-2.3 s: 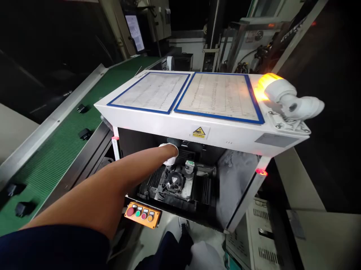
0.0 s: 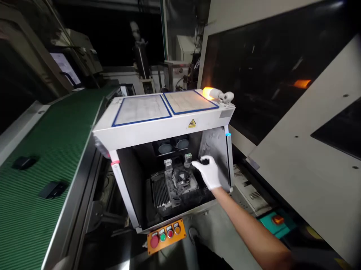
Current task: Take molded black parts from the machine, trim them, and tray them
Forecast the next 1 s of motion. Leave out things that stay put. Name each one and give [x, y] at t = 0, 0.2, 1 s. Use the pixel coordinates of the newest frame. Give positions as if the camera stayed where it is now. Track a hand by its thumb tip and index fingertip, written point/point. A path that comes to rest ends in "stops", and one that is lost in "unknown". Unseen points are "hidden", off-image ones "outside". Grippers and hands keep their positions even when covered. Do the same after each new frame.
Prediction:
small black molded part: [205, 161] [191, 149] hidden
right hand: [192, 162]/[200, 160] [186, 149]/[190, 148] [183, 147]/[186, 153]

